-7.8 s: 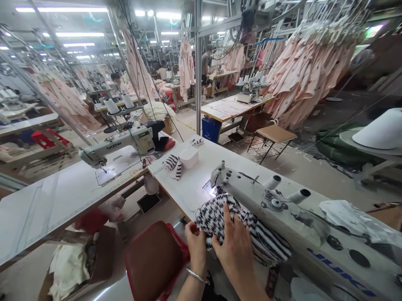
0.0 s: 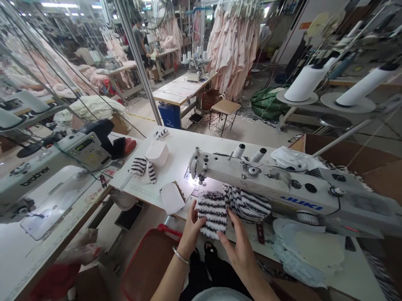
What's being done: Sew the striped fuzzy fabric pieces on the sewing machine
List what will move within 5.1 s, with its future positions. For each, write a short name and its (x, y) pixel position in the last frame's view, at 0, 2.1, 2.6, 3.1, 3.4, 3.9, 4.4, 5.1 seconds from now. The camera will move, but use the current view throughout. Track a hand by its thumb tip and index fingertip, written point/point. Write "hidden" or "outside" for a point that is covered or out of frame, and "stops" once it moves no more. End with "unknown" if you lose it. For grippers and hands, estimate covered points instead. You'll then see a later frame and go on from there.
thick stack of striped fuzzy fabric pieces: (212, 214) hidden (215, 232) (216, 223) (217, 211) (211, 193) stops
stack of white lining pieces: (172, 197) (171, 198) (136, 210) (152, 213) (158, 206) (163, 219) (181, 229) (226, 253)

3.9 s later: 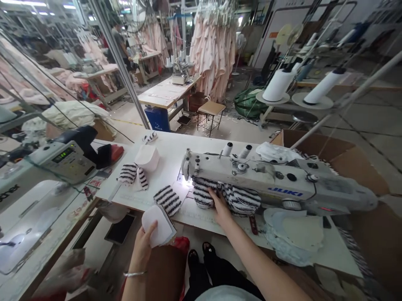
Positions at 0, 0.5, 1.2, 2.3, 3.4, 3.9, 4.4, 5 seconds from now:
stack of white lining pieces: (158, 226) (179, 233) (224, 249) (244, 247) (256, 258) (305, 232) (307, 235) (308, 238)
thin stack of striped fuzzy fabric pieces: (168, 200) (168, 200) (173, 203) (156, 220) (165, 234) (174, 242) (212, 241) (213, 255)
left hand: (159, 221)/(156, 217) (180, 226)/(177, 221) (165, 195)/(167, 195) (165, 203)/(170, 203) (178, 216)/(179, 212) (181, 227)/(185, 221) (205, 235)/(202, 220) (207, 250)/(204, 232)
right hand: (212, 189)/(212, 186) (191, 235)/(191, 223) (229, 247)/(227, 239) (249, 246)/(240, 232) (262, 257)/(253, 241) (301, 236)/(297, 234) (295, 246)/(302, 256) (217, 255)/(217, 229)

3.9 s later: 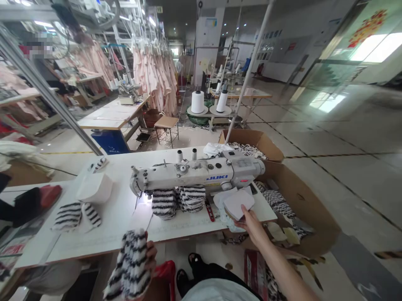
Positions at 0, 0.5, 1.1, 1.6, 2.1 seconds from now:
thin stack of striped fuzzy fabric pieces: (130, 266) (165, 245) (164, 257) (174, 254) (191, 246)
left hand: (137, 246)/(143, 238) (159, 241)/(158, 229) (159, 254)/(158, 238) (164, 246)/(166, 234) (136, 214)/(132, 213)
right hand: (239, 207)/(238, 207) (236, 217)/(242, 222) (170, 254)/(172, 231) (178, 245)/(180, 230) (192, 235)/(192, 227)

